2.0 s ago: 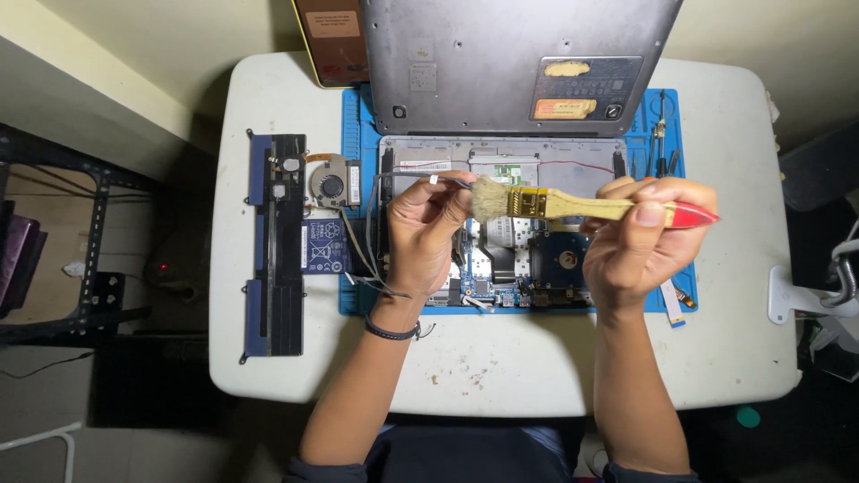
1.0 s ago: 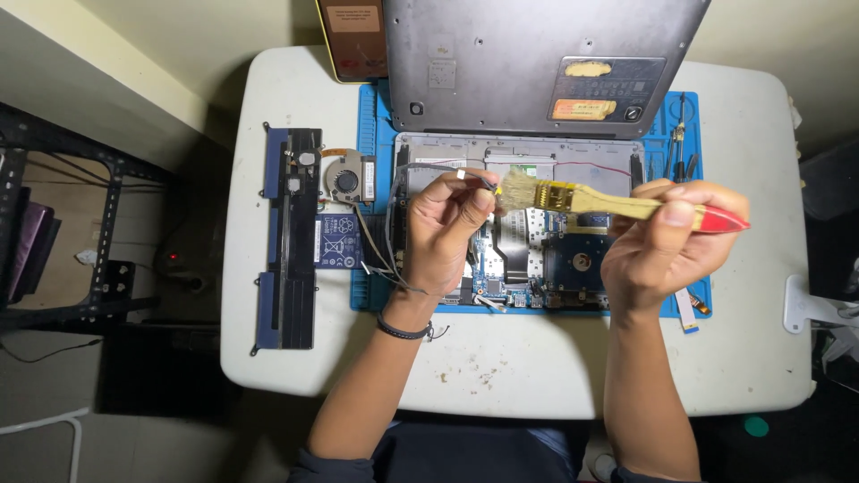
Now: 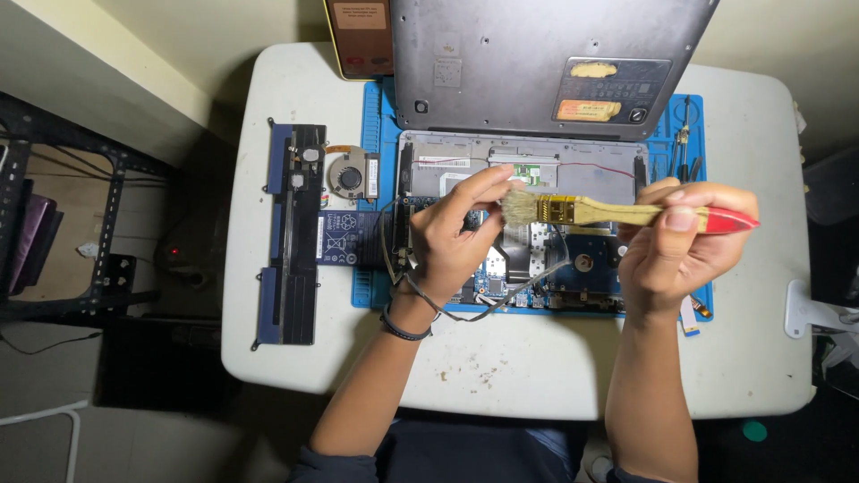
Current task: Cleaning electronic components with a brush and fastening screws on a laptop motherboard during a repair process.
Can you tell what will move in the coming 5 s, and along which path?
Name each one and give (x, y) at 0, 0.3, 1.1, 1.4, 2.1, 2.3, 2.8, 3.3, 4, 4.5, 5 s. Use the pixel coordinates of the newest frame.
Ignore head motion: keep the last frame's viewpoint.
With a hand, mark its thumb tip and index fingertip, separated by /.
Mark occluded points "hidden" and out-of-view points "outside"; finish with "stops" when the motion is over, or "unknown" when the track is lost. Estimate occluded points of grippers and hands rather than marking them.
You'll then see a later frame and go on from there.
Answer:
wooden paintbrush with red tip: (628, 215) (638, 211) (643, 205) (642, 205) (650, 204) (617, 224) (593, 227) (706, 206) (619, 201) (585, 238) (600, 232)
gray laptop cable with connectors: (411, 284) (411, 285) (409, 284) (409, 287) (401, 296) (402, 299) (421, 304) (512, 266) (484, 268) (527, 280) (556, 268)
left hand: (502, 198)/(506, 172) (506, 197)/(508, 181) (510, 198)/(500, 176) (510, 199)/(496, 159) (502, 200)/(479, 173) (504, 206)/(483, 178) (524, 221)/(512, 186) (487, 220)/(506, 194) (499, 244)/(528, 190) (516, 245)/(546, 188) (537, 233)/(538, 218)
right hand: (682, 207)/(682, 207) (695, 203)/(699, 203) (702, 197)/(704, 199) (704, 201)/(709, 201) (723, 208)/(715, 206) (662, 245)/(638, 223) (576, 211)/(568, 223) (723, 170)/(703, 187) (600, 185)/(614, 208) (534, 227)/(550, 237) (552, 216)/(555, 229)

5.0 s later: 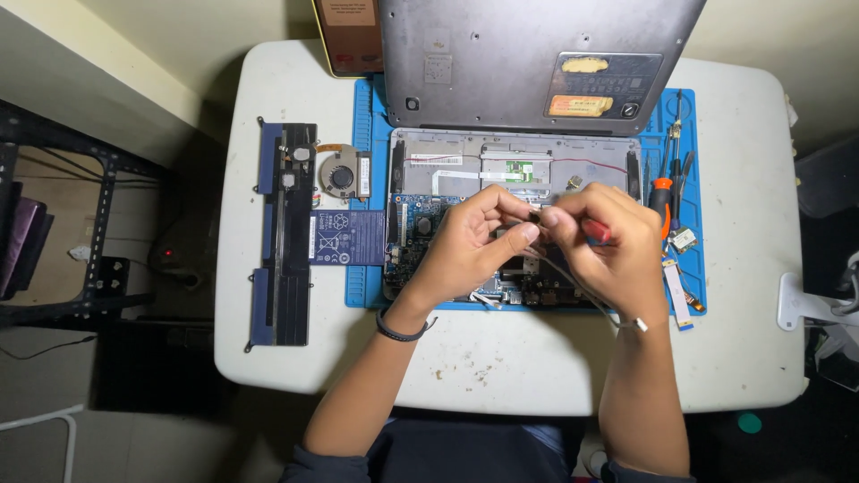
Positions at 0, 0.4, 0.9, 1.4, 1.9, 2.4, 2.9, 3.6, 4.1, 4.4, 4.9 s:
wooden paintbrush with red tip: (593, 227) (658, 206) (654, 217) (677, 227) (660, 222) (647, 219) (658, 206) (638, 210) (664, 205) (670, 209) (669, 212)
gray laptop cable with connectors: (550, 263) (553, 250) (563, 252) (574, 252) (556, 264) (553, 257) (551, 252) (550, 249) (552, 249) (557, 237) (533, 263)
left hand: (531, 229)/(531, 214) (522, 216)/(526, 208) (522, 216)/(528, 214) (519, 214)/(532, 212) (523, 220)/(521, 223) (518, 223)/(516, 229) (515, 211)/(513, 220) (517, 214)/(528, 213) (522, 216)/(521, 209) (519, 214)/(527, 206) (518, 216)/(522, 215)
right hand: (545, 211)/(549, 224) (748, 217)/(709, 190) (716, 202)/(695, 203) (782, 232)/(735, 216) (715, 218)/(707, 216) (722, 212)/(698, 207) (749, 219)/(726, 198) (701, 197)/(698, 190) (754, 210)/(732, 191) (764, 214)/(740, 194) (737, 195)/(739, 198)

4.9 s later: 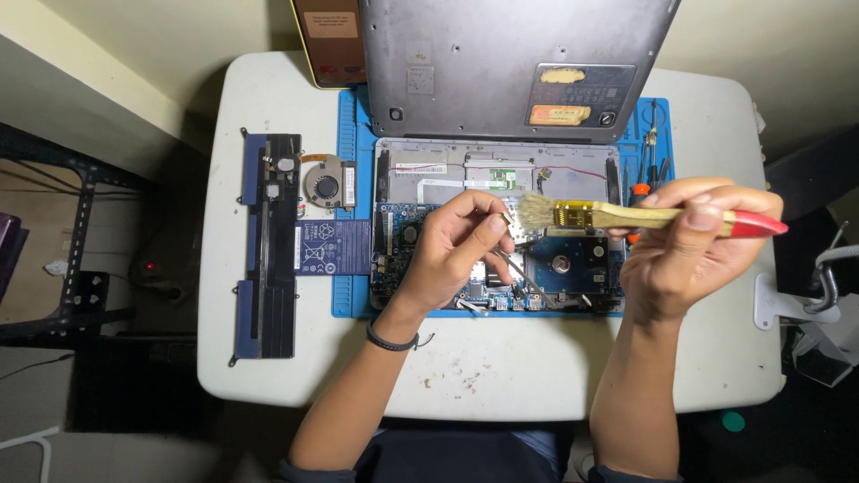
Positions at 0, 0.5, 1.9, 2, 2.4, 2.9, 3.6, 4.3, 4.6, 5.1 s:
wooden paintbrush with red tip: (646, 217) (631, 229) (613, 221) (634, 219) (617, 210) (594, 217) (601, 210) (541, 222) (539, 224) (634, 234)
gray laptop cable with connectors: (518, 270) (497, 268) (518, 262) (520, 262) (518, 264) (506, 223) (517, 223) (488, 220) stops
left hand: (501, 224)/(506, 223) (502, 223)/(504, 227) (488, 209)/(492, 207) (488, 209)/(491, 206) (492, 218)/(501, 206) (431, 182)/(440, 178) (486, 215)/(467, 161) (507, 223)/(512, 204) (505, 222)/(510, 203) (496, 210)/(499, 204)
right hand: (709, 200)/(711, 203) (683, 219)/(693, 221) (666, 217)/(672, 217) (689, 216)/(696, 215) (684, 200)/(678, 196) (575, 264)/(583, 207) (597, 194)/(603, 205) (526, 211)/(523, 208) (516, 220)/(517, 220) (714, 252)/(682, 231)

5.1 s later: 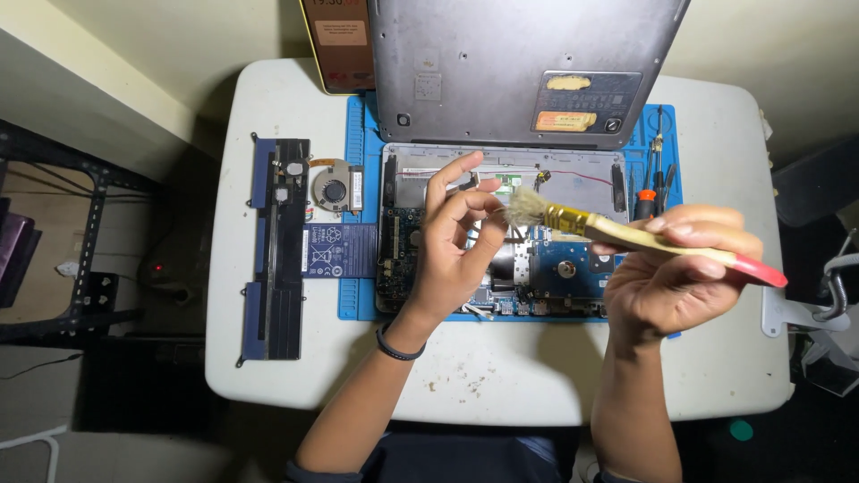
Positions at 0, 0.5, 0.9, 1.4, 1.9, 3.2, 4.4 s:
wooden paintbrush with red tip: (638, 240) (640, 241) (558, 221) (573, 213) (568, 211) (602, 246) (641, 255)
gray laptop cable with connectors: (489, 221) (490, 227) (512, 246) (507, 246) (514, 245) (474, 246) (473, 240)
left hand: (500, 215)/(504, 210) (501, 221)/(508, 217) (513, 236)/(527, 228) (504, 226)/(528, 228) (510, 221)/(511, 211) (480, 215)/(481, 204) (509, 230)/(489, 226)
right hand: (718, 259)/(685, 238) (711, 263)/(689, 240) (521, 241)/(520, 212) (529, 226)/(525, 224) (543, 218)/(536, 216) (645, 250)/(618, 246) (684, 251)/(654, 246)

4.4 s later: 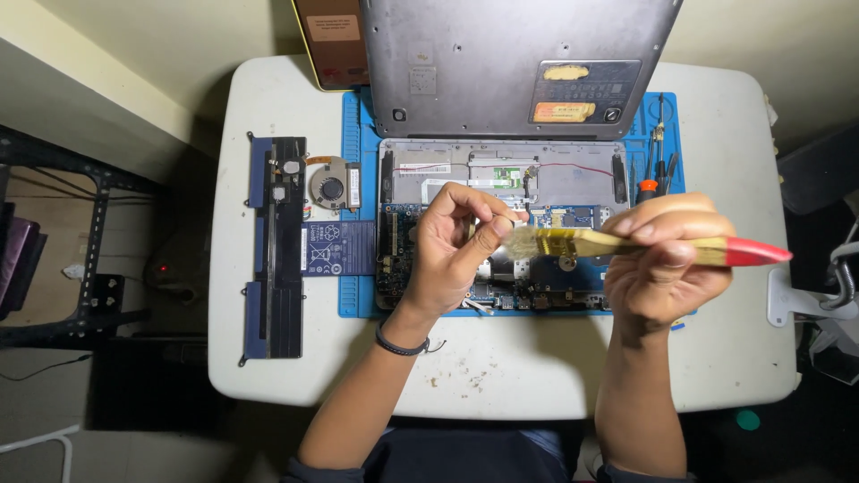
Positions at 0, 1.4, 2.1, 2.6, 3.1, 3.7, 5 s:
wooden paintbrush with red tip: (639, 247) (503, 172) (490, 165) stops
gray laptop cable with connectors: (470, 235) (443, 228) (440, 231) (455, 235) (484, 190) (481, 184) (457, 211)
left hand: (505, 224)/(485, 220) (439, 193)/(436, 181) (422, 206)/(429, 183) (385, 201)/(395, 177) (423, 183)/(436, 168) (446, 189)/(471, 181) (430, 179)/(468, 182)
right hand: (683, 241)/(653, 237) (526, 167)/(536, 153) (493, 204)/(481, 175) (500, 253)/(501, 258) (556, 201)/(550, 202) (568, 197)/(559, 191) (541, 261)/(533, 263)

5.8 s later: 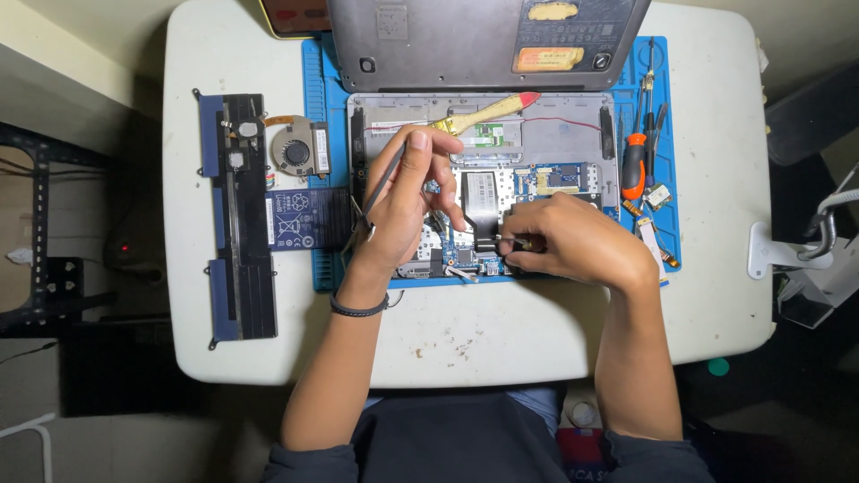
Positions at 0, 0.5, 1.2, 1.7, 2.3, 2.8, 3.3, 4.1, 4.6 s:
gray laptop cable with connectors: (429, 196) (429, 204) (430, 210) (431, 207) (430, 207) (430, 208) (430, 211) (432, 219) (430, 219)
right hand: (507, 259)/(506, 256) (510, 249)/(522, 253) (511, 253)/(514, 254) (518, 255)/(516, 248) (523, 258)/(521, 251) (526, 255)/(526, 253) (519, 260)/(525, 251) (505, 265)/(512, 243) (517, 261)/(512, 243)

